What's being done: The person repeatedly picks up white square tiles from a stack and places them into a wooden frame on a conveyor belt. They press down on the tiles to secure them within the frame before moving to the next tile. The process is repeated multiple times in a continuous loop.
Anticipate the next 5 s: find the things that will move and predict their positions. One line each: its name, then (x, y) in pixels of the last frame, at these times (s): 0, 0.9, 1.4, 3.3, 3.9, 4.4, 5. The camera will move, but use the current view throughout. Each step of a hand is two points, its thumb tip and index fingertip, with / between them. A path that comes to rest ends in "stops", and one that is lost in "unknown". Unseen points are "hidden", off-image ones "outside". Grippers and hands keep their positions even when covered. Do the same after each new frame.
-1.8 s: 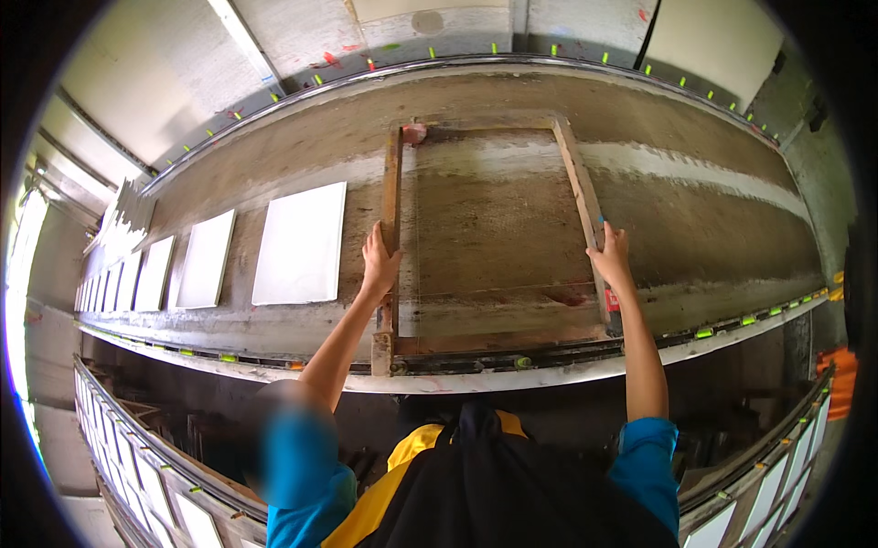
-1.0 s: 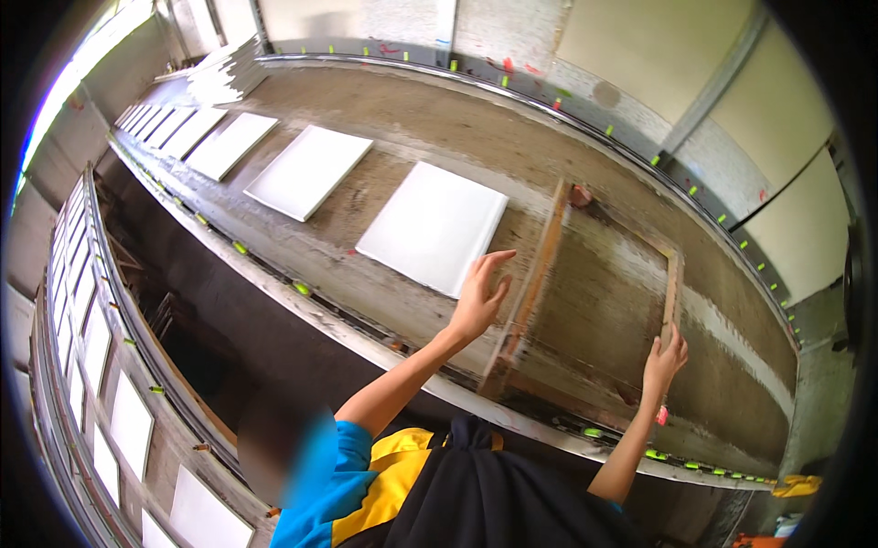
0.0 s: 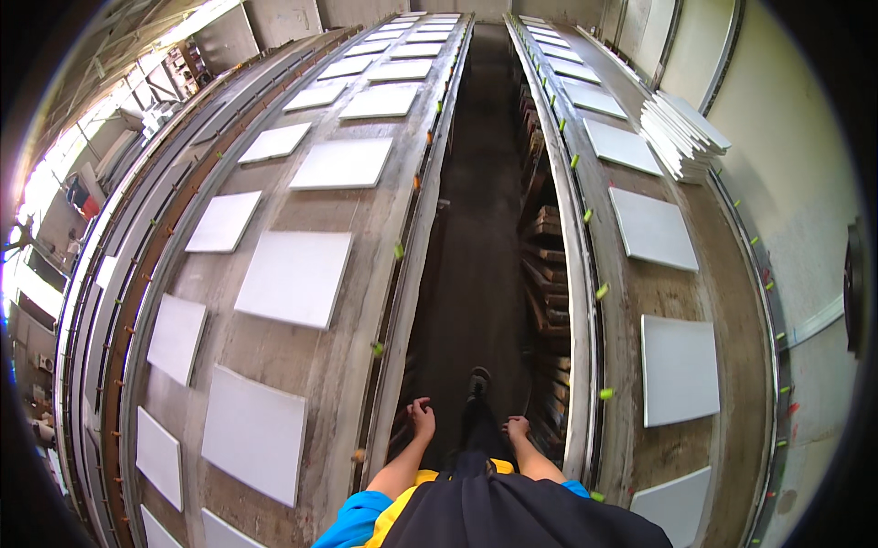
white square tile: (693, 121) (693, 121) (693, 121) (733, 173) (574, 421) outside outside
left hand: (428, 407)/(427, 399) (462, 199)/(462, 195) (516, 75)/(519, 71) (699, 144)/(715, 147) (635, 394)/(673, 419) (629, 513)/(648, 528) outside
right hand: (512, 419)/(509, 415) (498, 199)/(494, 200) (584, 76)/(579, 74) (686, 162)/(710, 194) (502, 388)/(501, 419) outside outside

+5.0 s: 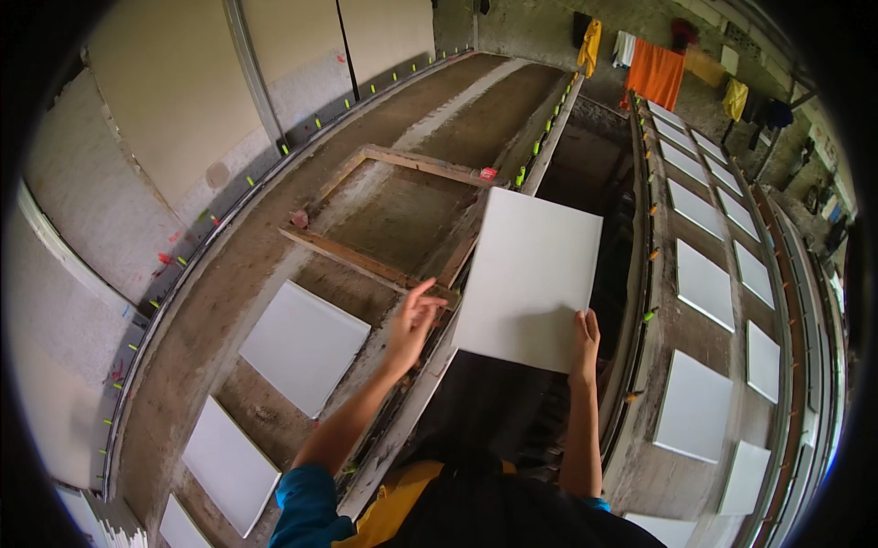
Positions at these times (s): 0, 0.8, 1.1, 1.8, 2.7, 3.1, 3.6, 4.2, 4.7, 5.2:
white square tile: (530, 278) (414, 181) (385, 195) (382, 211) (386, 214) (386, 218) stops
left hand: (432, 306)/(430, 282) (367, 259)/(341, 250) (364, 271)/(340, 259) (362, 252)/(348, 252) (365, 254)/(359, 257) (366, 256)/(360, 257) (368, 257)/(361, 255) (368, 258)/(362, 255) (370, 266)/(357, 259) (412, 247)/(384, 235)
right hand: (583, 311)/(574, 310) (460, 175)/(463, 177) (417, 179)/(414, 176) (409, 195)/(404, 194) (416, 197)/(411, 195) (414, 200)/(410, 198) (415, 208)/(412, 201) (416, 212)/(410, 201) (417, 212)/(411, 198) (411, 220)/(400, 201)

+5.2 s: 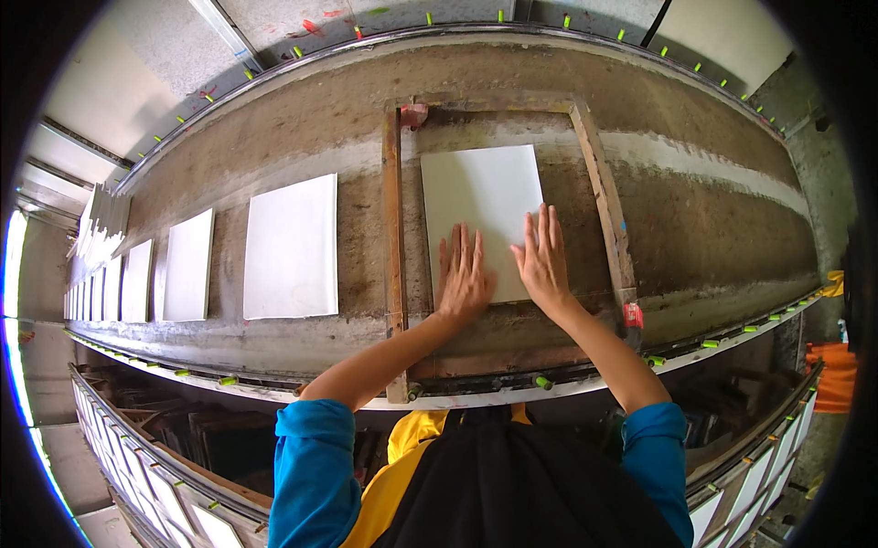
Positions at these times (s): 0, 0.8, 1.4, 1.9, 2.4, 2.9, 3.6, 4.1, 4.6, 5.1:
left hand: (487, 270)/(474, 231) (487, 189)/(456, 158) (475, 181)/(439, 154) (470, 168)/(424, 145) (473, 224)/(439, 192) (497, 265)/(479, 223) (470, 196)/(436, 159) (485, 195)/(472, 154) (484, 194)/(479, 157) (456, 186)/(437, 157)
right hand: (521, 246)/(534, 215) (508, 170)/(513, 146) (505, 169)/(521, 139) (514, 153)/(538, 130) (508, 208)/(530, 176) (508, 260)/(513, 221) (519, 179)/(532, 148) (512, 178)/(509, 144) (506, 182)/(496, 152) (525, 176)/(525, 150)

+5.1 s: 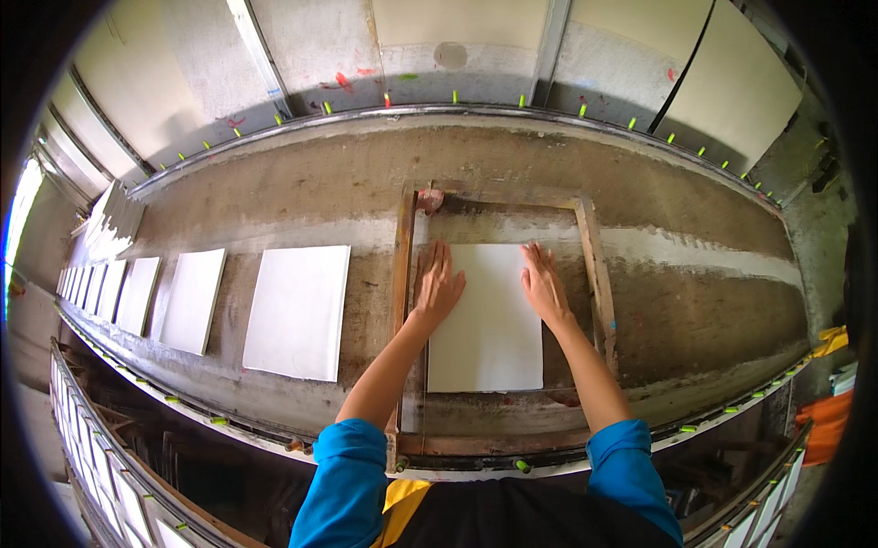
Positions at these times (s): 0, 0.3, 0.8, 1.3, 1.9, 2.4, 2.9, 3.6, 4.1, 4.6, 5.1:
rectangular wooden frame: (502, 312) (502, 312) (502, 312) (502, 312) (501, 321) (529, 299) (661, 305) (642, 320) (638, 323) (655, 322) (656, 317)
left hand: (459, 273)/(445, 244) (463, 274)/(446, 244) (483, 329)/(461, 293) (486, 358)/(476, 319) (410, 325)/(386, 291) (422, 301)/(398, 261) (586, 303)/(580, 267) (572, 321)/(560, 292) (564, 320)/(548, 297) (575, 322)/(561, 297) (579, 321)/(562, 298)
right hand: (526, 270)/(529, 244) (531, 269)/(538, 241) (511, 321)/(523, 292) (507, 359)/(519, 324) (595, 328)/(620, 298) (634, 293)/(651, 248) (709, 308)/(727, 278) (691, 314)/(705, 285) (680, 307)/(693, 286) (690, 311)/(702, 292) (685, 306)/(698, 287)

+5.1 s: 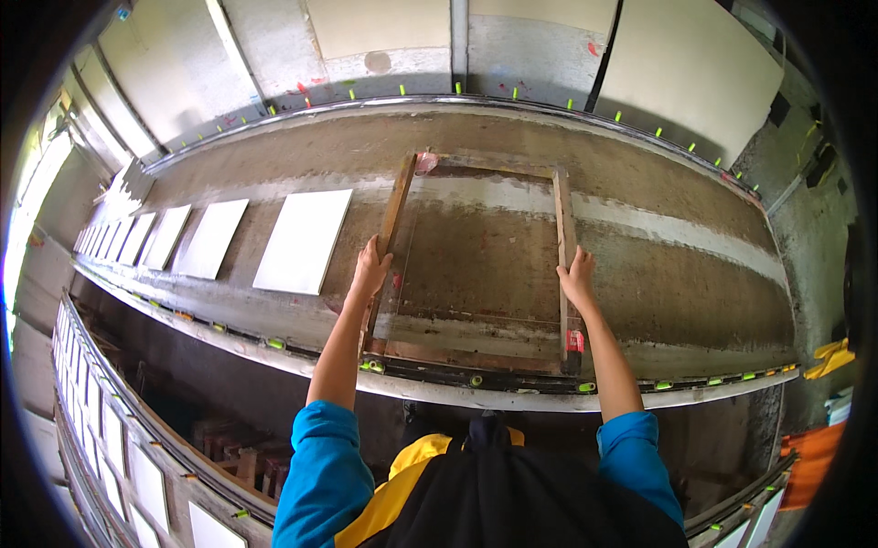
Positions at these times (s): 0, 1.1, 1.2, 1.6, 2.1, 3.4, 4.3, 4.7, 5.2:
rectangular wooden frame: (476, 258) (439, 235) stops
left hand: (389, 255)/(374, 233) (285, 438)/(282, 432) (306, 448)/(304, 443) (302, 445)/(304, 445) (237, 423)/(239, 425) (128, 347)/(129, 348) (96, 232)/(97, 228) (113, 194)/(116, 193) (103, 192)/(109, 188)
right hand: (557, 264)/(579, 245) (351, 395)/(354, 393) (362, 384)/(367, 377) (307, 380)/(311, 376) (244, 366)/(250, 366) (127, 330)/(130, 333) (117, 205)/(118, 201) (121, 193)/(123, 190) (109, 189)/(116, 190)

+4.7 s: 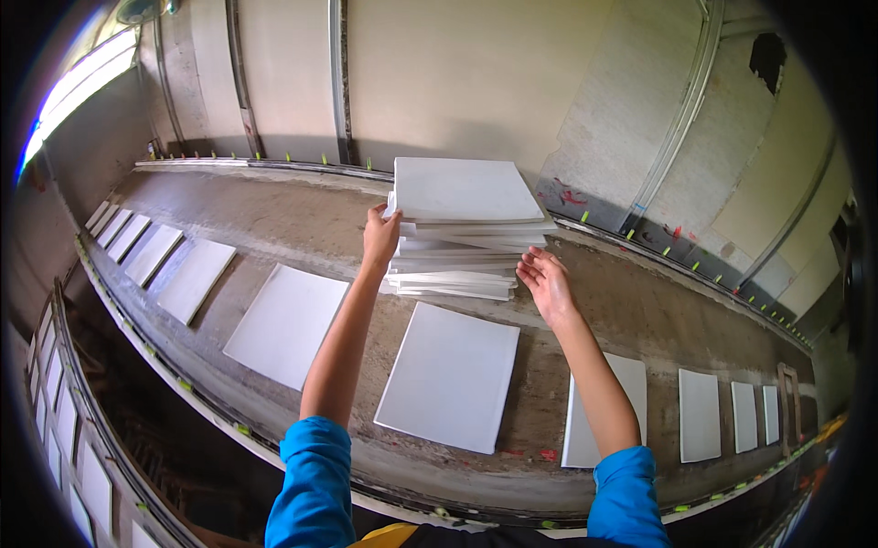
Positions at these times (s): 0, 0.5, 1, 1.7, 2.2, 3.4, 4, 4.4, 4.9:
white square tile: (461, 189) (457, 184) (442, 196) (577, 255) (737, 484) (778, 510) (796, 487) (802, 462) (799, 415)
left hand: (399, 211)/(384, 209) (420, 193)/(419, 191) (402, 213)/(406, 217) (512, 300)/(511, 285) (718, 457)/(724, 441) (786, 493)/(778, 490) (800, 474)/(794, 472) (807, 447)/(805, 442) (803, 410)/(801, 405)
right hand: (537, 258)/(531, 250) (493, 216)/(486, 228) (463, 245)/(490, 235) (597, 316)/(593, 298) (721, 532)/(729, 519) unknown

